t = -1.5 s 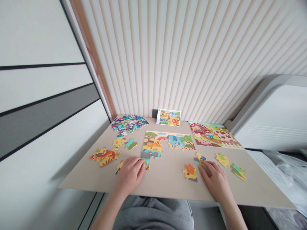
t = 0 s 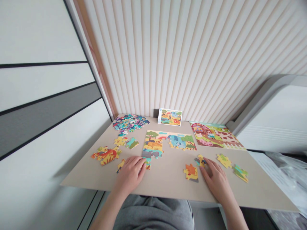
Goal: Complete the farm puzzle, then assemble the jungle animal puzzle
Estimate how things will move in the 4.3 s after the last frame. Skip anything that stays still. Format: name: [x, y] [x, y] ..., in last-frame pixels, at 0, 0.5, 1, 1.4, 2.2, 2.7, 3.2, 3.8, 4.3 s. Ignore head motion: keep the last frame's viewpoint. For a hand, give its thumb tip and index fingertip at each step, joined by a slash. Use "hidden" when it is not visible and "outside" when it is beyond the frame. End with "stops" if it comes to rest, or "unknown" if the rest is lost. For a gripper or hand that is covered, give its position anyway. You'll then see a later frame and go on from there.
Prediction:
yellow and grey puzzle piece with dark bird: [201, 160] [198, 161] [199, 161] [168, 151] stops
right hand: [203, 168]/[204, 159] [203, 168]/[203, 158] [203, 168]/[204, 156] [173, 156]/[169, 146] [168, 157]/[164, 148] [167, 158]/[164, 148] [167, 156]/[163, 148] [167, 155]/[166, 147] [178, 149]/[174, 146]

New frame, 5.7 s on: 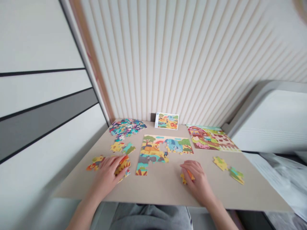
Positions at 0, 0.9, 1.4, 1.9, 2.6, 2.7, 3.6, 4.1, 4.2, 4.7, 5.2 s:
green and turquoise puzzle piece: [129, 148] [129, 148] [131, 149] [130, 149] [151, 168] [157, 172] [164, 170] [164, 170] [163, 171] [152, 168] [151, 168]
yellow puzzle piece with red lion mane: [120, 160] hidden hidden hidden [114, 162] stops
left hand: [126, 166]/[126, 155] [127, 153]/[126, 145] [128, 155]/[126, 146] [130, 153]/[127, 147] [148, 175]/[149, 163] [154, 181]/[156, 167] [143, 167]/[145, 155] [143, 167]/[145, 159] [143, 167]/[145, 159] [144, 170]/[148, 167] [145, 171]/[149, 170]
right hand: [186, 170]/[181, 168] [199, 174]/[196, 172] [197, 175]/[195, 172] [197, 175]/[195, 173] [196, 175]/[195, 172] [197, 175]/[195, 173] [193, 178]/[191, 173] [168, 178]/[164, 163] [168, 178]/[165, 164] [157, 173]/[153, 158] [156, 173]/[154, 163]

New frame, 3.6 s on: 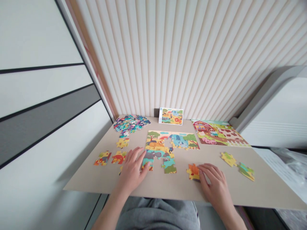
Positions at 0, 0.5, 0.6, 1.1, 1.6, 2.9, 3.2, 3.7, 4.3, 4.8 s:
green and turquoise puzzle piece: [169, 166] [169, 166] [168, 167] [157, 164] [156, 164] [158, 165] stops
left hand: [147, 163]/[149, 152] [147, 163]/[150, 155] [147, 163]/[149, 155] [148, 166]/[153, 163] [150, 167]/[153, 166] [151, 171]/[153, 172] [150, 170]/[152, 171] [150, 169]/[151, 169] [150, 169]/[152, 170] [150, 170]/[152, 172]
right hand: [199, 174]/[197, 169] [173, 174]/[169, 159] [173, 174]/[170, 160] [162, 169]/[157, 154] [161, 169]/[158, 159] [204, 163]/[203, 162] stops

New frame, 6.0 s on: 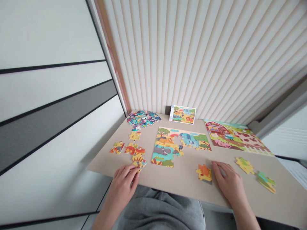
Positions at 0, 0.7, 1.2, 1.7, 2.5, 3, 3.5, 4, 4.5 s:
yellow giraffe puzzle piece with multicolored edge: [139, 164] [140, 169] [177, 145] [177, 142] [174, 142] stops
left hand: [137, 175]/[140, 170] [138, 174]/[138, 164] [177, 151]/[176, 144] [163, 137]/[164, 137] [168, 142]/[168, 141] [170, 145]/[172, 140] stops
right hand: [214, 166]/[212, 165] [214, 166]/[212, 165] [212, 166]/[209, 165] [187, 152]/[187, 147] [179, 147]/[175, 138] [179, 145]/[174, 142] stops

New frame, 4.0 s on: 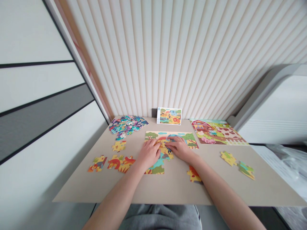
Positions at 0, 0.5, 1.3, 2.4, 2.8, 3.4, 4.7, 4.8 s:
yellow and lime green puzzle piece: [228, 158] [228, 158] [228, 158] [228, 158] [226, 156] [212, 159] stops
left hand: [159, 149]/[162, 144] [159, 149]/[162, 144] [159, 149]/[162, 144] [157, 157]/[162, 153] [143, 174]/[147, 167] stops
right hand: [169, 146]/[164, 145] [170, 146]/[165, 145] [167, 147]/[165, 144] [182, 148]/[179, 145] [226, 159]/[225, 155] [212, 164]/[211, 156] stops

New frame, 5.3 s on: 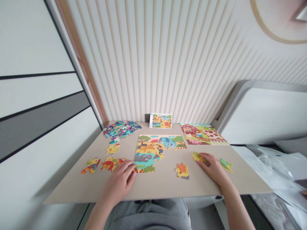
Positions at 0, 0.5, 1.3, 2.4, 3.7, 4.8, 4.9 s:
yellow and lime green puzzle piece: [198, 157] [198, 157] [196, 157] [196, 158] [197, 158] [166, 154] [167, 154]
yellow patterned puzzle piece: [113, 148] [113, 148] [113, 148] [113, 148] [117, 150] [123, 153] [124, 152]
left hand: [134, 173]/[138, 166] [134, 173]/[138, 166] [134, 172]/[138, 166] [134, 173]/[139, 169] [119, 152]/[118, 145] [123, 157]/[125, 148] [123, 157]/[125, 148]
right hand: [199, 161]/[198, 155] [200, 162]/[198, 155] [199, 163]/[197, 156] [199, 163]/[198, 156] [198, 163]/[197, 157] [169, 158]/[166, 149] [170, 159]/[167, 149]

